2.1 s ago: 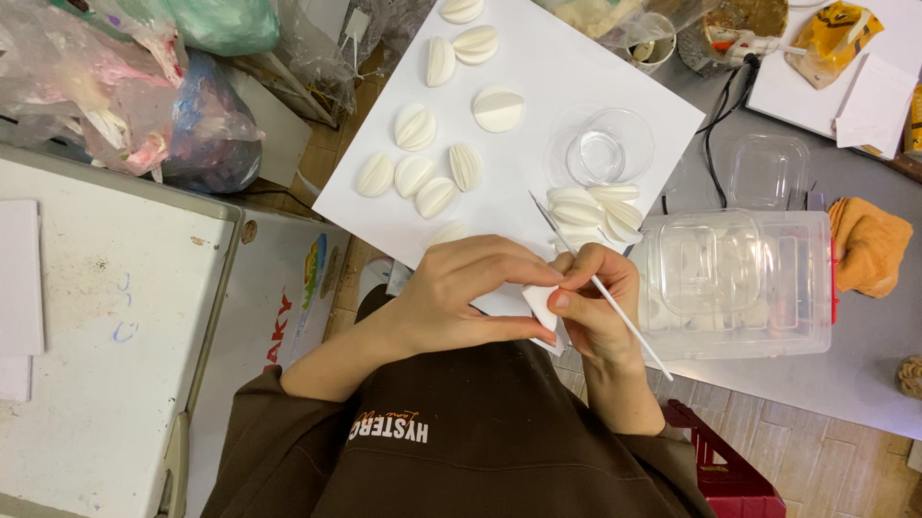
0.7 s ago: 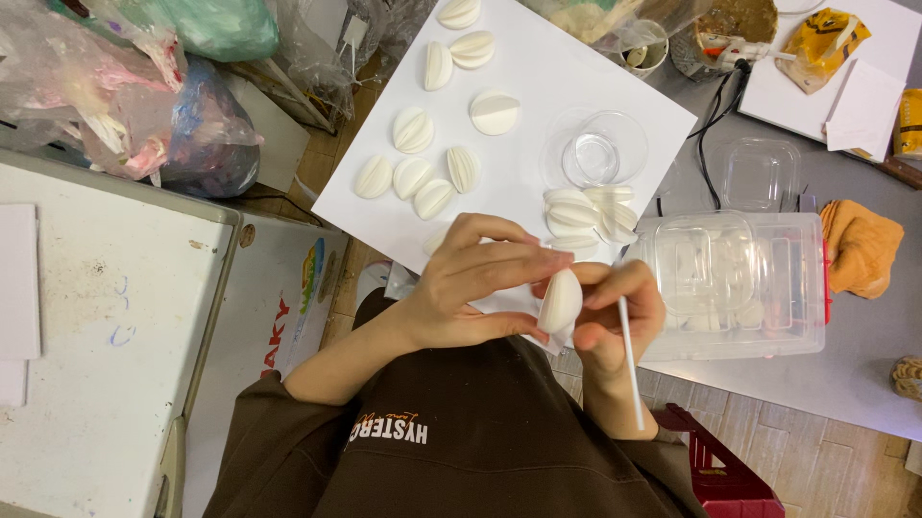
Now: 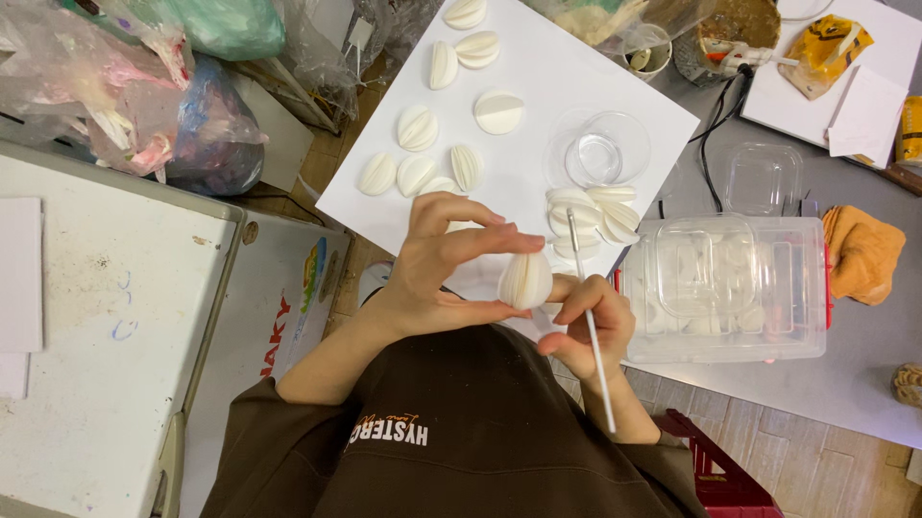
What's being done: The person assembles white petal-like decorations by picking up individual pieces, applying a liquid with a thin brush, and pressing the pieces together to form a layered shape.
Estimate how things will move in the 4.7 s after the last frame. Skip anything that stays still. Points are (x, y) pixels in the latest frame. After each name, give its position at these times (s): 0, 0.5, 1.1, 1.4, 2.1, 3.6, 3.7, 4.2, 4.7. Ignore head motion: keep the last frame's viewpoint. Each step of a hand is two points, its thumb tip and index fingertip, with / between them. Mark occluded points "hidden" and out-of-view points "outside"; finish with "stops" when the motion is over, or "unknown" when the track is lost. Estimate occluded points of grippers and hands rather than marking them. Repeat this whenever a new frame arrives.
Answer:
thin white brush: (591, 319) (601, 314) (606, 302) (618, 295) (691, 311) (660, 298) (662, 291) (612, 275) (591, 284)
white layered petal piece: (526, 281) (527, 282) (534, 282) (513, 245) (511, 206) stops
white layered petal piece: hidden hidden hidden hidden hidden (589, 252) (592, 249) (540, 256) (514, 294)
left hand: (524, 309)/(515, 234) (524, 316)/(515, 213) (528, 329)/(548, 251) (514, 281)/(527, 202) (501, 124)/(486, 103) (514, 153)/(506, 135) (513, 149)/(509, 137) (543, 247)/(543, 221) (492, 284)/(501, 269)
right hand: (552, 342)/(570, 315) (579, 343)/(573, 311) (552, 301)/(585, 293) (573, 279)/(587, 275) (738, 327)/(691, 265) (613, 261)/(622, 256) (615, 258)/(623, 254) (562, 266)/(569, 260) (547, 292)/(548, 282)

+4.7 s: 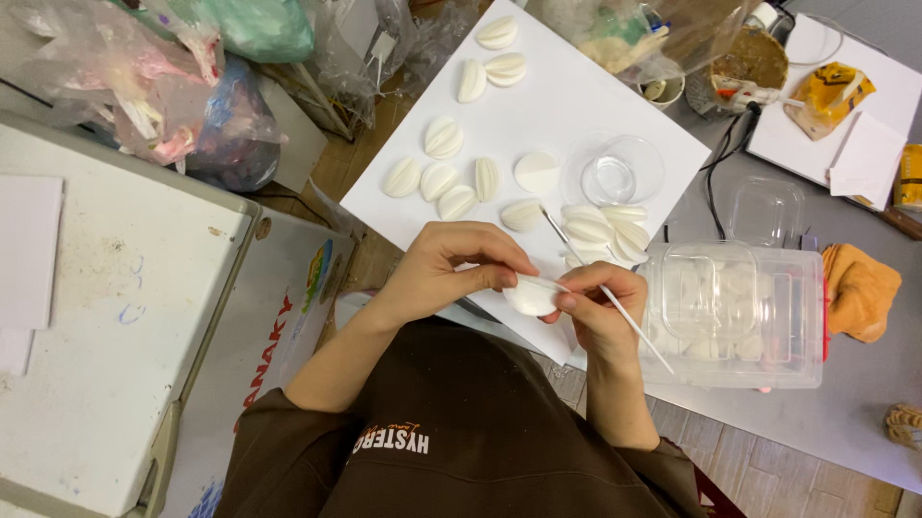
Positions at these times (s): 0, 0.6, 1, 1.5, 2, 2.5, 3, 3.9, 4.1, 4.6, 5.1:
thin white brush: (606, 291) (615, 317) (572, 313) (606, 314) (557, 330) (688, 156) (717, 171) (654, 378) (630, 379) (683, 170) (698, 296)
white layered petal piece: (532, 295) (543, 325) (545, 365) (529, 314) (509, 293) (399, 227) (386, 218) (503, 265) (528, 255) (555, 231) hidden
left hand: (514, 282)/(523, 268) (524, 318)/(522, 299) (513, 363)/(524, 347) (514, 351)/(512, 308) (488, 321)/(494, 271) (367, 236)/(400, 214) (355, 220)/(396, 204) (469, 244)/(511, 248) (496, 241)/(536, 234) (537, 268)/(575, 176) (536, 264)/(599, 208)
right hand: (563, 295)/(564, 286) (603, 344)/(575, 312) (608, 345)/(573, 348) (550, 316)/(562, 306) (495, 326)/(512, 310) (673, 147)/(681, 151) (694, 148)/(684, 158) (580, 332)/(581, 300) (582, 333)/(592, 312) (642, 165)/(652, 167) (649, 287)/(626, 261)

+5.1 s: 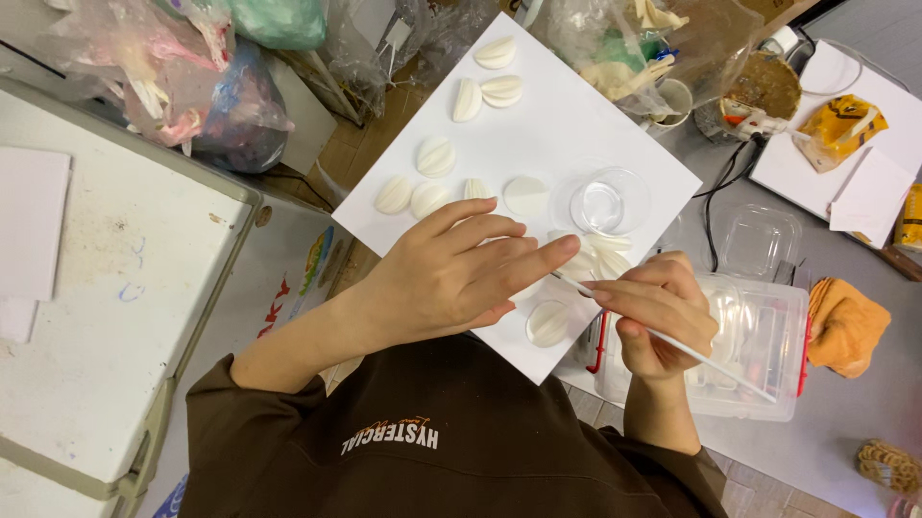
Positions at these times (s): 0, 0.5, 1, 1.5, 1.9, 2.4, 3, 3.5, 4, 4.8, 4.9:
thin white brush: (663, 337) (644, 342) (676, 344) (625, 319) (658, 378) (628, 356) (624, 307) (616, 325) (621, 307) (623, 315) (623, 315)
white layered petal piece: hidden hidden hidden (544, 296) (580, 342) (559, 319) (545, 261) (536, 275) (543, 267) (543, 275) (539, 276)
left hand: (510, 286)/(570, 241) (492, 276)/(544, 230) (478, 280)/(529, 228) (506, 328)/(550, 242) (522, 178)/(520, 163) (519, 168)/(531, 148) (521, 223)/(534, 209) (518, 249)/(506, 250) (520, 264)/(508, 262) (523, 264)/(517, 250) (523, 262)/(519, 246)
right hand: (615, 323)/(599, 293) (589, 314)/(574, 287) (655, 310)/(632, 287) (564, 296)/(607, 305) (601, 348)/(632, 372) (565, 329)/(603, 352) (557, 276)/(600, 300) (550, 296)/(594, 319) (555, 280)/(597, 305) (555, 283)/(599, 313) (549, 288)/(595, 317)

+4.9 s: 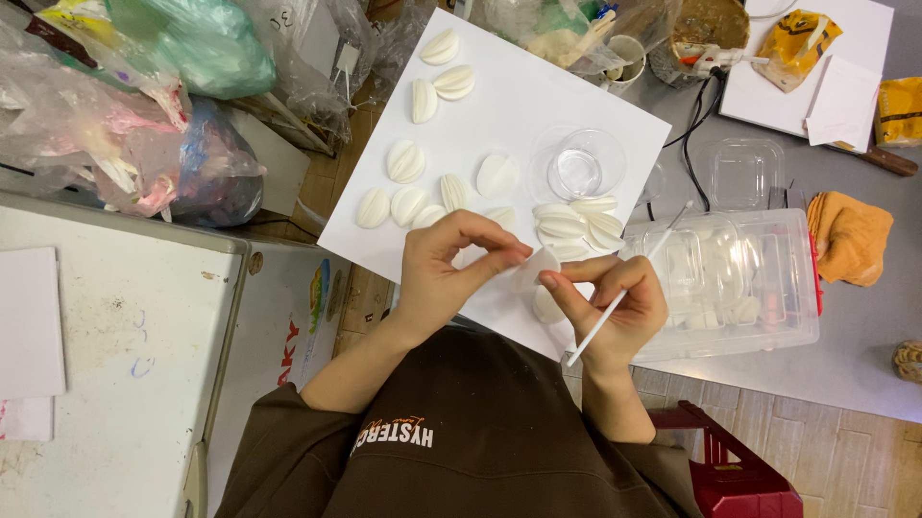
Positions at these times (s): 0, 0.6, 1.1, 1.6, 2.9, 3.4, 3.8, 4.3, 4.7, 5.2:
thin white brush: (628, 285) (632, 290) (630, 318) (717, 332) (659, 275) (603, 280) (589, 277) (585, 284) (593, 281) (603, 276)
white layered petal piece: (537, 269) (545, 297) (521, 295) (504, 289) stops
white layered petal piece: hidden hidden hidden hidden (596, 230) (533, 266) (527, 274) (511, 273) (516, 270) (522, 267)
thin white creased disc: (497, 174) (497, 174) (497, 174) (497, 174) (529, 197) (532, 255) (531, 264) (507, 259) (524, 258) (519, 263)
left hand: (518, 260)/(510, 246) (521, 301)/(493, 275) (504, 299)/(502, 291) (542, 245)/(539, 232) (515, 195)/(507, 189) (528, 257)/(536, 223) (533, 275)/(544, 234) (507, 264)/(516, 237) (504, 256)/(511, 241) (497, 259)/(505, 238)
right hand: (550, 277)/(602, 294) (536, 321)/(577, 306) (590, 320)/(602, 305) (738, 324)/(715, 285) (614, 241)/(622, 233) (557, 278)/(559, 257) (541, 279)/(547, 266) (532, 270)/(536, 261) (540, 262)/(554, 259) (547, 265)/(557, 243)

